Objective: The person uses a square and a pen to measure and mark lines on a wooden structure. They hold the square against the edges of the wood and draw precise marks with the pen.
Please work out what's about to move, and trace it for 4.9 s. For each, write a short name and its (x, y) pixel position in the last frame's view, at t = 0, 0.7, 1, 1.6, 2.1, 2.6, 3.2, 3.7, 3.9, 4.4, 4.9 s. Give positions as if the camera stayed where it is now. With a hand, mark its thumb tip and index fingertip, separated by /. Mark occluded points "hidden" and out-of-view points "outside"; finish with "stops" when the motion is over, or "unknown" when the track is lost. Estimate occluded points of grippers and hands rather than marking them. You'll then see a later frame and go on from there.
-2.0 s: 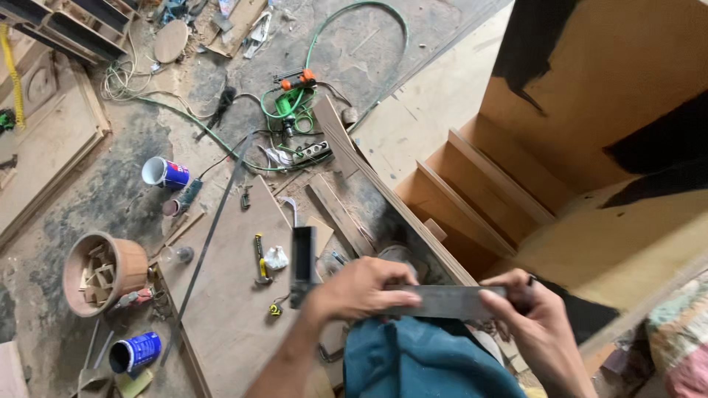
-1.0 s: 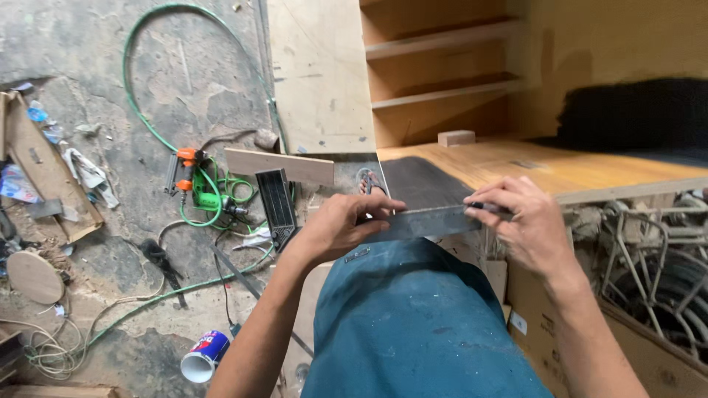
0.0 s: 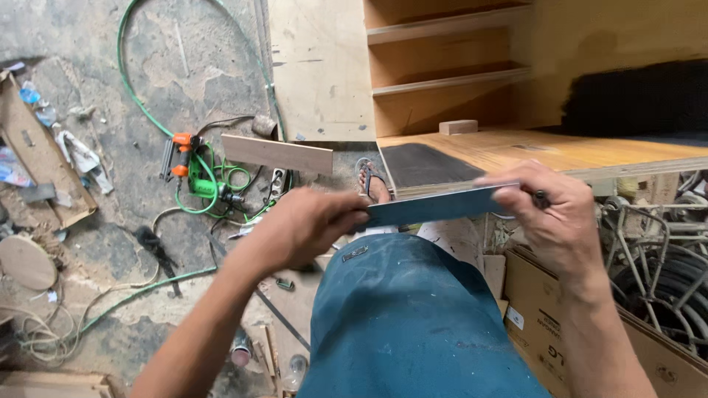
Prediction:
steel try square: (387, 212) (381, 205) (381, 204) (379, 206) (379, 205) (379, 205) (378, 205) (378, 206) (379, 205) (378, 204) (387, 197)
black pen: (539, 198) (507, 187) (508, 190) (511, 193) (513, 194) (512, 195) (512, 193) (512, 195) (513, 194) (510, 195) (506, 193)
left hand: (366, 220)/(366, 219) (375, 205)/(393, 180) (373, 202)/(395, 185) (369, 206)/(393, 186) (367, 203)/(394, 183) (367, 202)/(395, 185) (369, 202)/(395, 185) (369, 204)/(394, 172) (368, 202)/(393, 173) (367, 200)/(396, 184) (388, 187)/(401, 183)
right hand: (499, 197)/(481, 186) (474, 194)/(479, 177) (472, 194)/(477, 178) (469, 195)/(473, 179) (471, 192)/(475, 179) stops

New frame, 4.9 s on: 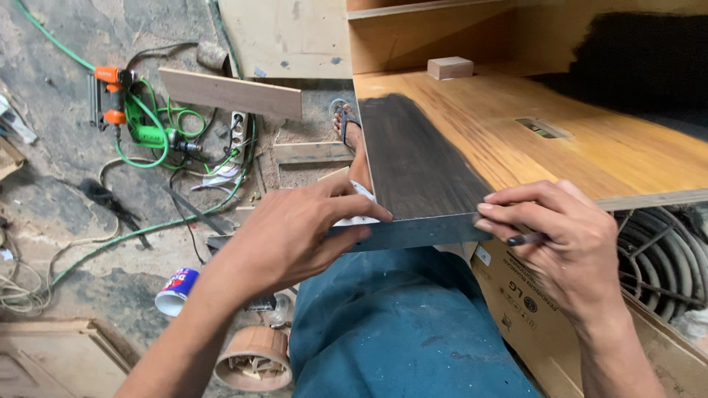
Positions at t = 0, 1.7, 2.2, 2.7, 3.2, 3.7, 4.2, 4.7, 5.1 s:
steel try square: (371, 235) hidden hidden hidden (330, 256) (332, 259) (333, 262) (337, 264) (335, 258)
black pen: (523, 239) hidden hidden hidden (582, 289) (579, 308) (587, 318) (575, 318) (541, 208)

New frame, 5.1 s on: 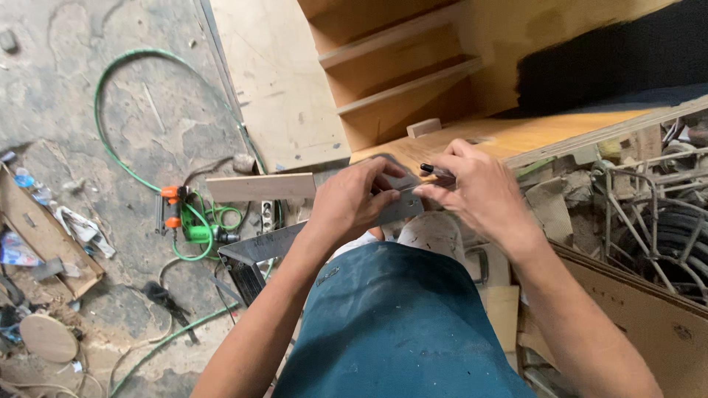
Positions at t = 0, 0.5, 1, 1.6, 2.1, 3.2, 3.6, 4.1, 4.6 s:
steel try square: (301, 234) (317, 232) (325, 234) (325, 232) (323, 232) (579, 211) (670, 176) outside outside
black pen: (437, 171) (447, 167) (456, 172) (455, 170) (445, 165) outside outside outside outside
left hand: (396, 196)/(399, 178) (304, 203)/(316, 190) (302, 228)/(312, 207) (300, 222)/(320, 200) (305, 229)/(332, 215) (562, 212)/(555, 216) (662, 174)/(649, 178) outside/(700, 145) outside
right hand: (422, 187)/(427, 176) (421, 196)/(439, 186) (425, 197)/(438, 188) (425, 197)/(433, 192) (421, 198)/(432, 189) outside outside outside outside

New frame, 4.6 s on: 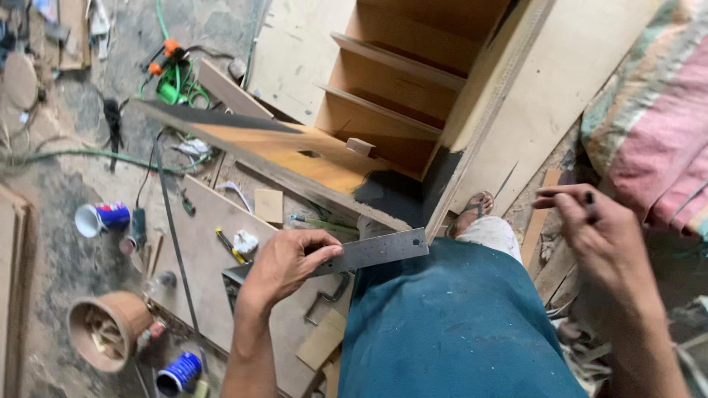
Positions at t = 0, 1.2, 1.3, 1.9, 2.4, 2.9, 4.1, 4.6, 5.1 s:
steel try square: (343, 258) (362, 236) (364, 259) (384, 274) (430, 229) (428, 225) (434, 205) stops
black pen: (590, 205) (605, 141) (616, 101) (400, 106) (360, 175) (345, 181) (331, 143) stops
left hand: (341, 250)/(338, 254) (350, 241)/(358, 255) (352, 268)/(365, 272) (385, 285)/(378, 272) (435, 236)/(409, 247) (430, 241)/(415, 241) (436, 233)/(433, 256) (435, 232)/(434, 252) (436, 230)/(428, 253)
right hand: (556, 195)/(536, 198) (647, 73)/(586, 99) (635, 33)/(574, 69) (373, 98)/(370, 117) (387, 190)/(360, 207) (373, 190)/(360, 207) (369, 148)/(357, 171) stops

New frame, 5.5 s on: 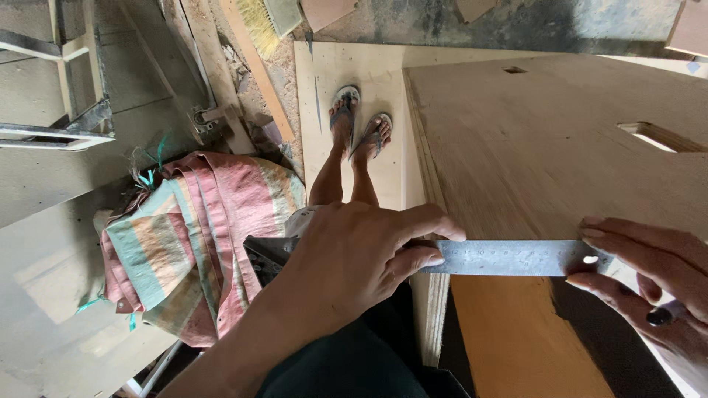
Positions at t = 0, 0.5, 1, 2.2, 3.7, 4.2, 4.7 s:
steel try square: (446, 256) (447, 255) (455, 254) (545, 269) (531, 249) (466, 228) (423, 197)
black pen: (666, 314) (663, 309) (650, 301) outside (686, 365) outside (465, 358)
left hand: (434, 249)/(451, 232) (437, 250)/(453, 233) (448, 255)/(468, 215) (520, 248)/(625, 232) (522, 237)/(613, 224) (462, 260)/(461, 174) (503, 237)/(519, 197)
right hand: (571, 273)/(585, 235) (570, 273)/(586, 231) (577, 276)/(594, 228) (676, 284)/(695, 310) (632, 323)/(640, 321) outside/(611, 378) (447, 321)/(440, 312)

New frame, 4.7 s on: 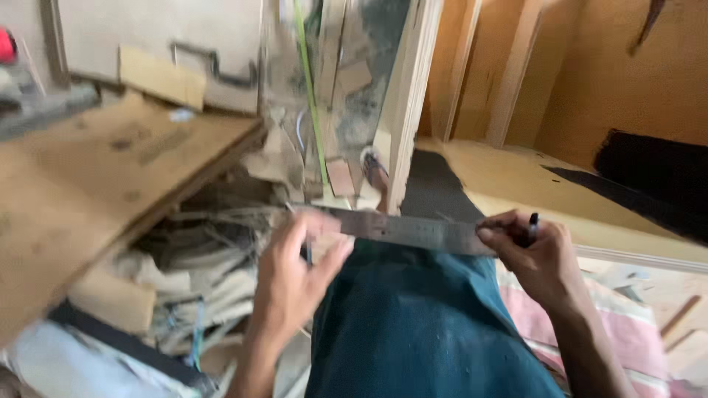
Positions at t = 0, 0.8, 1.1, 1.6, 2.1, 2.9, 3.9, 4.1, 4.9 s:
steel try square: (382, 228) (361, 229) (364, 232) (360, 229) (359, 229) (358, 229) (363, 228) (374, 229) (385, 231)
black pen: (532, 228) (489, 260) (489, 264) (489, 266) (489, 265) (489, 266) (486, 263) stops
left hand: (345, 242)/(332, 233) (373, 229)/(385, 239) (376, 233)/(389, 249) (373, 230)/(382, 240) (373, 230)/(381, 245) (373, 231)/(386, 240) (386, 291)/(389, 283) (400, 263)/(402, 223) (396, 249)/(403, 219)
right hand: (485, 233)/(480, 234) (456, 256)/(470, 229) (459, 257)/(470, 232) (456, 255)/(469, 232) stops

